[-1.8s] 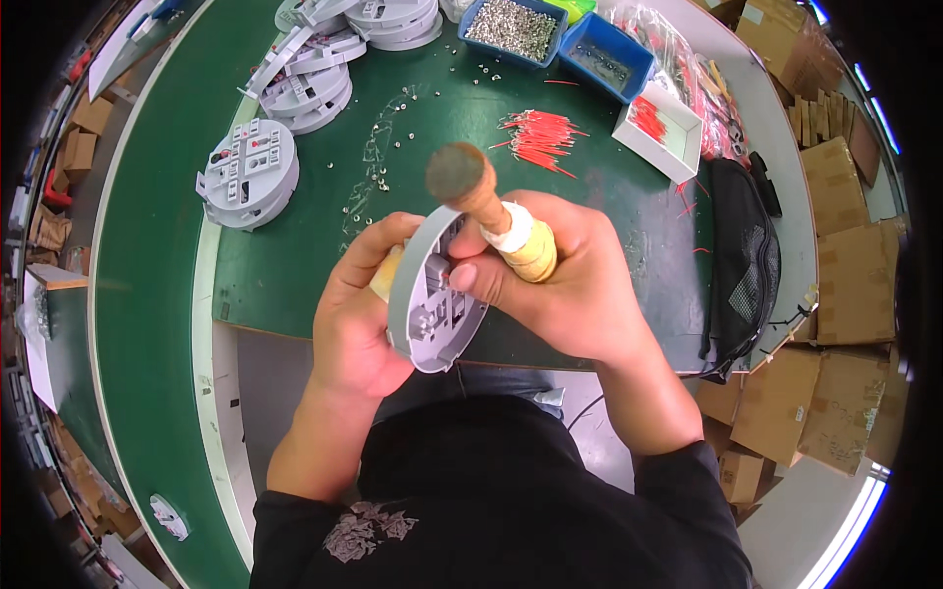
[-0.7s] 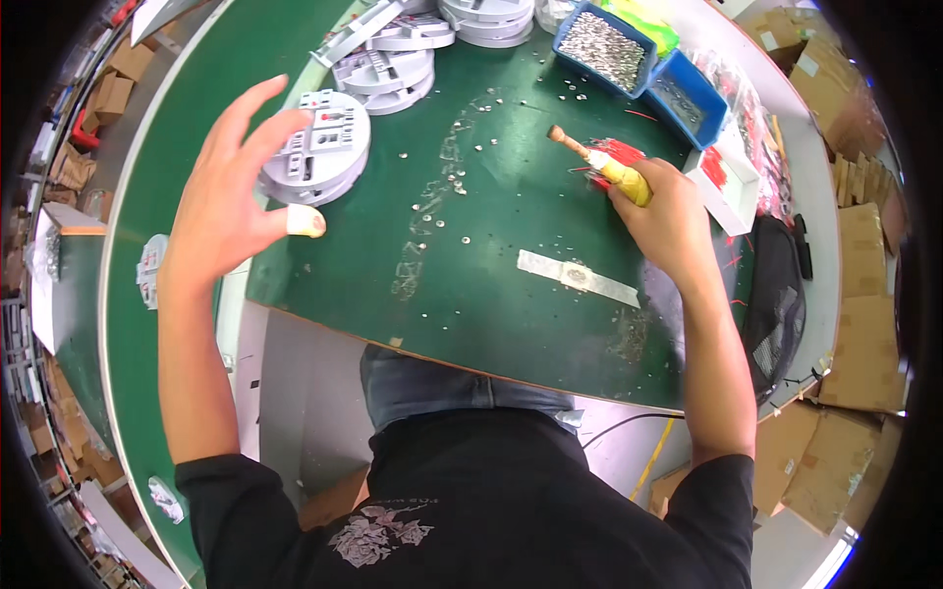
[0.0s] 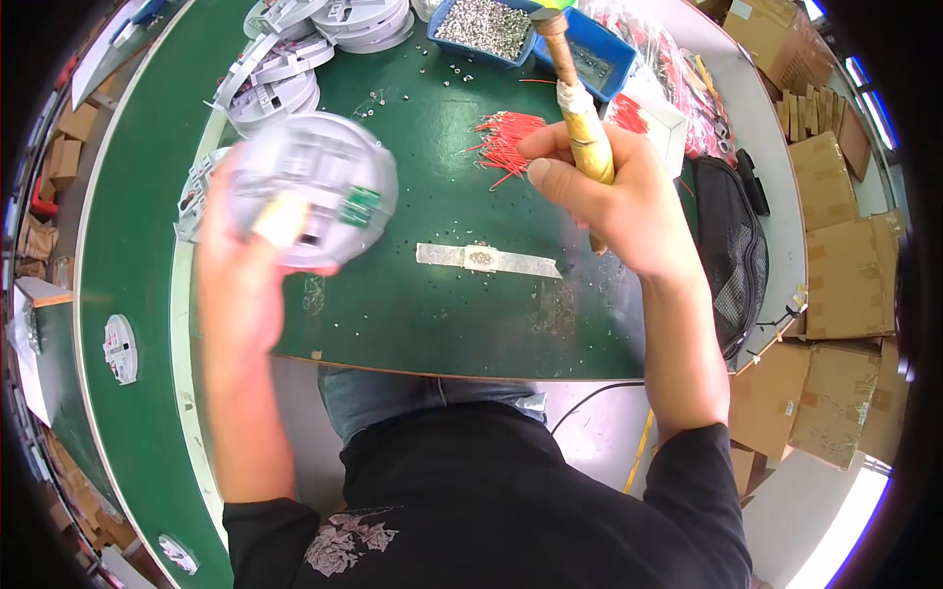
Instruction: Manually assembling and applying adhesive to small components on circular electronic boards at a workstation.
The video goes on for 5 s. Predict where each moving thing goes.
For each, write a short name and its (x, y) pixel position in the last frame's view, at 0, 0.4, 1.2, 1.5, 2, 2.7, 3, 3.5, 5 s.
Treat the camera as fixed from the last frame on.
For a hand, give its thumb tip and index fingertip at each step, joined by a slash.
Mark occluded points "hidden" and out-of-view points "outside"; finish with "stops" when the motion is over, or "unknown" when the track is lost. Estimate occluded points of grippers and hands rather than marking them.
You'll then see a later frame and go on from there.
yellow tape-wrapped metal punch tool: (581, 125) (518, 167) (515, 159) (462, 316) (579, 56) (538, 118) (565, 122) (632, 152) (525, 155)
round grey plastic housing: (312, 191) (428, 234) (443, 234) (431, 254) (454, 214) (439, 225) (439, 225) (461, 221) (426, 220)
left hand: (266, 206)/(262, 151) (425, 231)/(413, 163) (437, 240)/(443, 196) (424, 230)/(415, 181) (478, 277)/(487, 254) (376, 192)/(385, 165) (405, 199)/(408, 164) (479, 275)/(476, 170) (371, 240)/(395, 145)
right hand: (534, 168)/(534, 161) (482, 232)/(482, 214) (497, 242)/(486, 229) (487, 270)/(469, 238) (555, 13)/(536, 11) (636, 55)/(581, 39) (645, 58)/(584, 45) (678, 104)/(613, 83) (444, 179)/(454, 172)

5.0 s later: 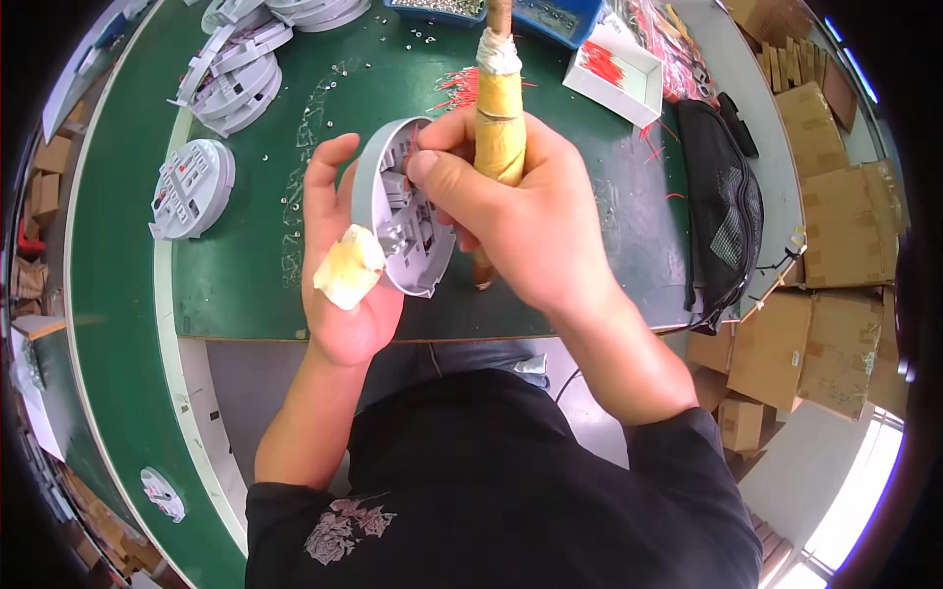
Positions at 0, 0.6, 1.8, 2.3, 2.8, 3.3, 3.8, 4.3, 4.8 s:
yellow tape-wrapped metal punch tool: (500, 125) (473, 121) (447, 146) (399, 215) (438, 126) (476, 103) (408, 224) (418, 238) (478, 140)
round grey plastic housing: (404, 206) (354, 192) (357, 195) (333, 190) (359, 213) (309, 245) (259, 242) (259, 263) (163, 302)
left hand: (349, 235)/(362, 134) (288, 210)/(318, 127) (325, 230)/(343, 134) (327, 221)/(355, 160) (340, 240)/(351, 145) (280, 250)/(276, 189) (235, 253)/(219, 197) (221, 297)/(227, 260) (143, 251)/(116, 218)
right hand: (417, 160)/(427, 153) (388, 182)/(380, 150) (386, 195)/(393, 163) (390, 220)/(366, 167) (383, 198)/(401, 175) (425, 164)/(449, 154) (427, 234)/(427, 213) (463, 232)/(453, 207) (500, 147)/(491, 123)

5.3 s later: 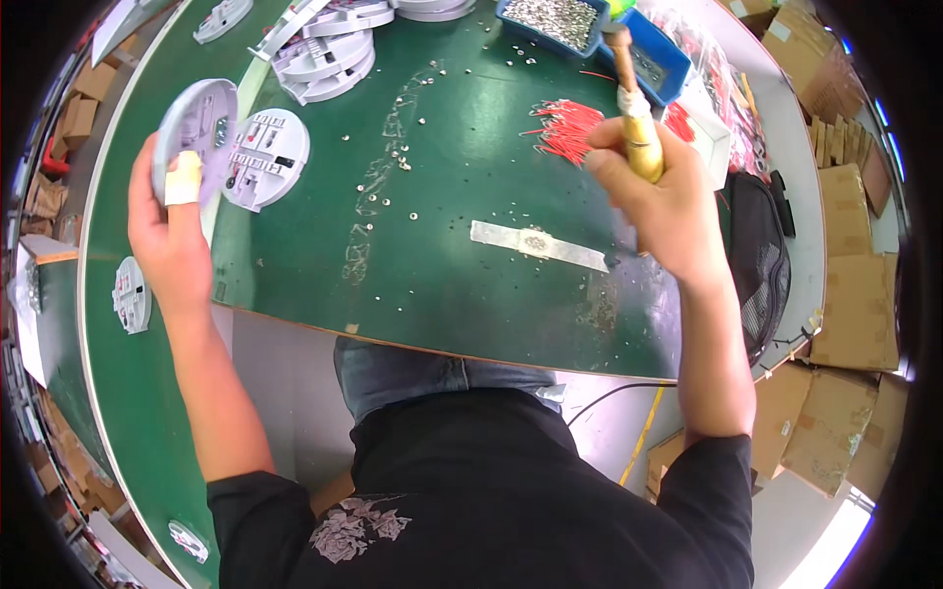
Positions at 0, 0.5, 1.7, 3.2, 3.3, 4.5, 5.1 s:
yellow tape-wrapped metal punch tool: (638, 130) (569, 172) (596, 202) (644, 125) (646, 127) (658, 146) (633, 123)
round grey plastic housing: (196, 143) (479, 217) (475, 169) (478, 181) (478, 181) (504, 203) (514, 223)
left hand: (223, 170)/(200, 129) (468, 223)/(470, 144) (493, 215)/(478, 144) (444, 154)/(465, 137) (444, 153)/(464, 136) (517, 263)/(524, 158) (532, 276)/(527, 172)
right hand: (594, 159)/(600, 156) (528, 211)/(541, 179) (586, 179)/(590, 152) (755, 99)/(737, 58) (758, 100)/(742, 60) (714, 111)/(660, 66) (535, 97)/(533, 96)

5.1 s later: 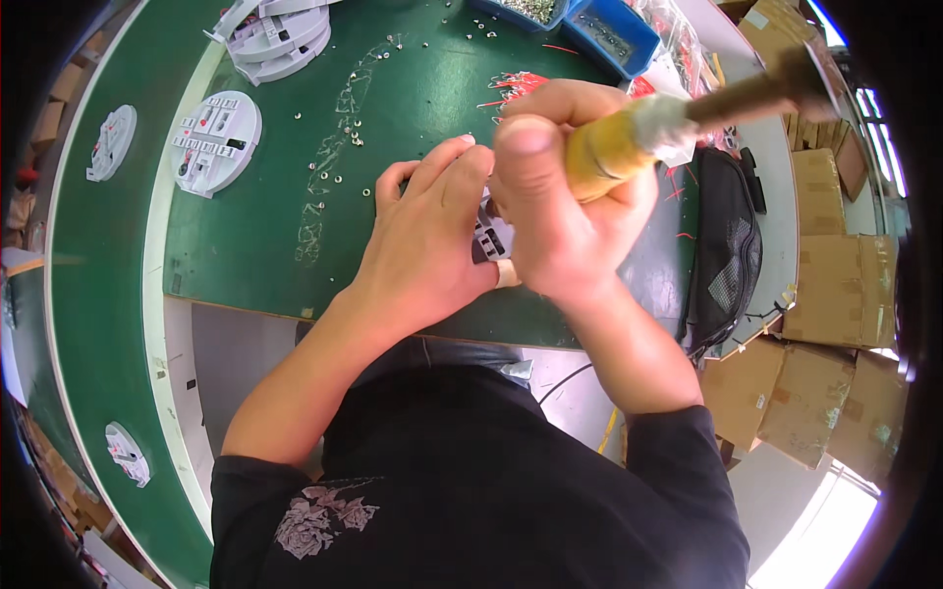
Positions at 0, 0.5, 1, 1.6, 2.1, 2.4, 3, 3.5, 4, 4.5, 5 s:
yellow tape-wrapped metal punch tool: (626, 140) (647, 153) (596, 165) (517, 197) (556, 185) (517, 255) (503, 247) (529, 167) (513, 170) (577, 163) (524, 82)
round grey plastic housing: (479, 218) (477, 224) (469, 211) (438, 206) (450, 206) (458, 206) (444, 221) (454, 245) (413, 268) (221, 207) (86, 232)
left hand: (501, 270)/(492, 165) (468, 281)/(444, 119) (423, 236)/(423, 111) (414, 249)/(401, 121) (425, 243)/(428, 113) (427, 245)/(437, 123) (412, 235)/(424, 146) (413, 256)/(427, 165) (347, 245)/(393, 177) (161, 195)/(183, 141) (92, 286)/(74, 259)
right hand: (518, 108)/(512, 101) (584, 153)/(576, 163) (495, 190)/(499, 154) (475, 231)/(480, 202) (478, 214)/(485, 183) (467, 223)/(487, 191) (464, 238)/(472, 203) (465, 231)/(467, 201) (443, 239)/(455, 226) (542, 196)/(556, 179) (527, 107)/(543, 95)

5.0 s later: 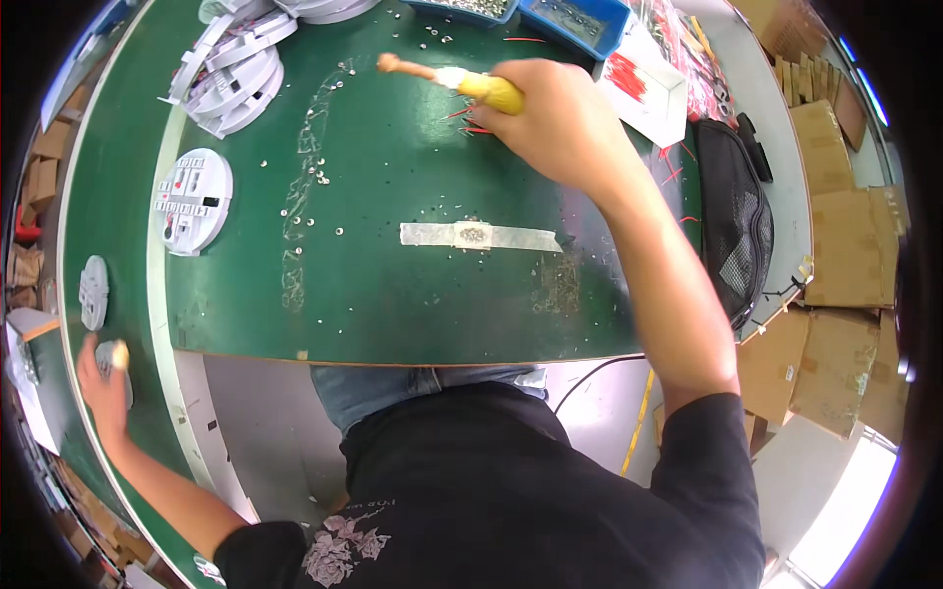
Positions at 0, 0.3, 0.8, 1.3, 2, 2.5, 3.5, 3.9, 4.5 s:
yellow tape-wrapped metal punch tool: (479, 87) (427, 103) (507, 0) (560, 12) (481, 147) (467, 151) (442, 268) (656, 46) (411, 33)
round grey plastic housing: (113, 371) (103, 385) (75, 400) (352, 209) (418, 210) (437, 197) (416, 195) (481, 194) (456, 209)
left hand: (107, 344)/(87, 321) (120, 383)/(96, 364) (84, 385)/(58, 374) (326, 234)/(268, 137) (412, 244)/(396, 147) (416, 235)/(428, 163) (426, 186)/(397, 138) (490, 239)/(526, 224) (469, 284)/(476, 268)
right hand: (487, 114)/(503, 96) (461, 116)/(461, 100) (477, 33)/(491, 27) (511, 39)/(513, 28) (461, 208)/(469, 182) (476, 200)/(481, 160) (465, 229)/(470, 217) outside outside

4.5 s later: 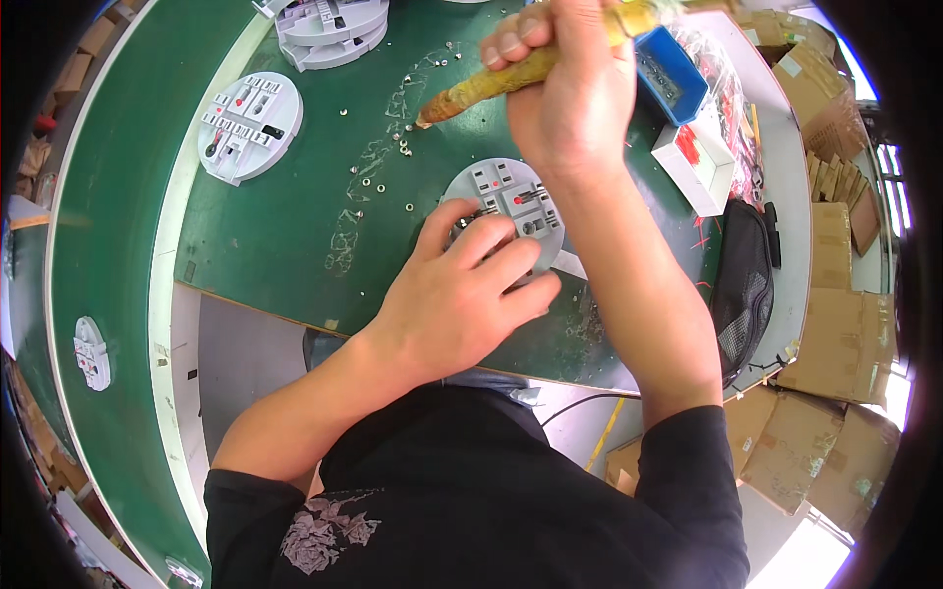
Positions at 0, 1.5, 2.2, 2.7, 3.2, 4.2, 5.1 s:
yellow tape-wrapped metal punch tool: (567, 52) (713, 195) (661, 157) (721, 166) (516, 129) (477, 176) (534, 209)
round grey plastic housing: (502, 218) (495, 214) (498, 228) (468, 209) (420, 193) (410, 182) (440, 206)
left hand: (520, 293)/(533, 279) (508, 266)/(516, 159) (512, 290)/(521, 189) (491, 261)/(474, 160) (340, 168)/(421, 124) (387, 196)/(393, 113) (435, 218)/(434, 135)
right hand: outside (797, 166)/(761, 106) (568, 145)/(552, 129) (737, 67)/(698, 72) (450, 146)/(456, 139) (442, 194)/(453, 182) (471, 214)/(472, 186)

